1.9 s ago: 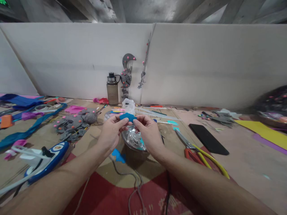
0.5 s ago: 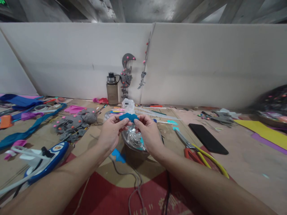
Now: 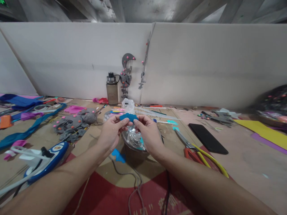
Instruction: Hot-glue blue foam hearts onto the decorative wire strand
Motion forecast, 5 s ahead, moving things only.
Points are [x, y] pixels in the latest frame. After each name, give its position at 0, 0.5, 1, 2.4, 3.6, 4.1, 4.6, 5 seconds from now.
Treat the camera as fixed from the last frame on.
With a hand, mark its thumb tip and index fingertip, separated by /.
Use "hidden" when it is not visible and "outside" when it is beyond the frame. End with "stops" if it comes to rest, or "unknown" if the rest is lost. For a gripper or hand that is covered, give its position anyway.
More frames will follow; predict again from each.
right hand: [134, 119]/[134, 120] [134, 120]/[135, 121] [134, 119]/[133, 119] [134, 119]/[134, 120] [136, 119]/[134, 118] [135, 119]/[134, 119] [133, 120]/[130, 116] [132, 122]/[128, 112]

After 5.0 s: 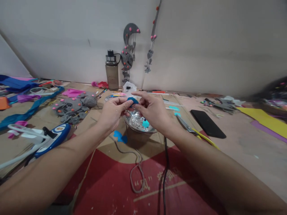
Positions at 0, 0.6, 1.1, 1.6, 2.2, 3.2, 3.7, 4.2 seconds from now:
small blue foam cutout: [132, 101] [134, 102] [135, 103] [133, 103] [133, 103] [134, 105] [133, 117] [133, 121]
bundle of plastic bags and colored foam: [127, 91] [127, 91] [127, 91] [127, 91] [127, 91] [127, 91] [127, 91] [123, 96]
left hand: [136, 101]/[132, 103] [134, 100]/[132, 102] [134, 103]/[134, 102] [131, 101]/[131, 101] [132, 103]/[131, 101] [135, 103]/[132, 102] [126, 100]/[126, 100] [114, 94]/[114, 95]
right hand: [134, 104]/[130, 94] [133, 106]/[127, 96] [134, 105]/[128, 100] [133, 106]/[129, 99] [132, 107]/[127, 99] [134, 104]/[130, 101] [136, 115]/[133, 115] [138, 110]/[137, 112]

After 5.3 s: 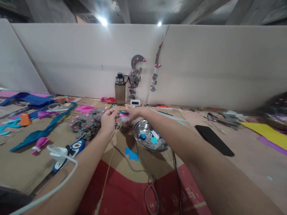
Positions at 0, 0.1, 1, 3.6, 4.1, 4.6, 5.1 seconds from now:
bundle of plastic bags and colored foam: [124, 116] [125, 117] [139, 96] [190, 98] [186, 98] stops
small orange packet: [125, 109] [125, 109] [125, 109] [152, 132] hidden hidden hidden
left hand: [119, 110]/[118, 111] [119, 110]/[118, 111] [123, 112]/[122, 111] [154, 133]/[153, 128] [155, 142]/[153, 139] [155, 142]/[154, 139] [157, 143]/[157, 139]
right hand: [128, 125]/[121, 109] [129, 122]/[120, 112] [144, 99]/[138, 95] [187, 99]/[185, 91] [185, 98]/[180, 93] [185, 98]/[180, 92] [183, 100]/[179, 94]

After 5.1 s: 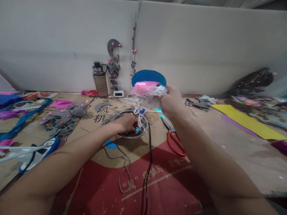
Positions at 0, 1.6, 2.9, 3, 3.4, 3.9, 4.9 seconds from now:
bundle of plastic bags and colored foam: [149, 86] [138, 97] [131, 121] [130, 121] [134, 119] [135, 120] hidden
turquoise foam flower: [137, 129] [137, 129] hidden hidden hidden hidden [71, 131]
left hand: [135, 132]/[135, 128] [125, 117]/[126, 116] [130, 127]/[133, 108] [128, 125]/[132, 107] [129, 125]/[135, 114] [130, 126]/[135, 116] unknown
right hand: [150, 88]/[148, 82] [146, 101]/[137, 92] [132, 127]/[126, 114] [131, 129]/[126, 114] [133, 138]/[136, 135] [140, 137]/[135, 137] [73, 127]/[69, 130]

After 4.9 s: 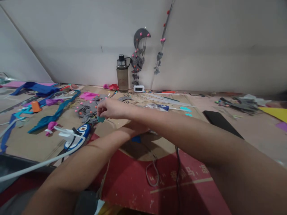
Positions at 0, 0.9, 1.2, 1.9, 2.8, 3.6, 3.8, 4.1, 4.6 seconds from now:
bundle of plastic bags and colored foam: hidden hidden hidden [156, 117] [167, 103] [173, 99] [160, 110] [159, 110] [158, 114]
steel bowl: [163, 124] [163, 124] [163, 124] [163, 124] [157, 119] [161, 121] [158, 121] [161, 122] [161, 122]
turquoise foam flower: [101, 119] [95, 124] stops
right hand: [103, 116]/[100, 117] [99, 106]/[97, 109] [156, 91]/[150, 91] [169, 117]/[157, 108] [176, 107]/[169, 98] [185, 102]/[177, 92] [173, 110]/[163, 101] [170, 113]/[160, 104] [170, 116]/[159, 107]

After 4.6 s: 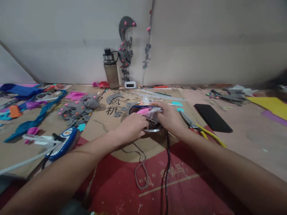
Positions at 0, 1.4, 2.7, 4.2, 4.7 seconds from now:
bundle of plastic bags and colored foam: [148, 112] [147, 113] [139, 114] [143, 113] [143, 113]
steel bowl: [149, 122] [149, 122] [143, 121] [147, 122] [147, 122]
left hand: [148, 132]/[146, 131] [87, 112]/[90, 112] [131, 113]/[130, 117] [132, 119]/[140, 116] [131, 123]/[140, 113]
right hand: [160, 114]/[148, 104] [158, 114]/[148, 106] [152, 118]/[142, 114] [149, 100]/[147, 103] [154, 96]/[152, 102]

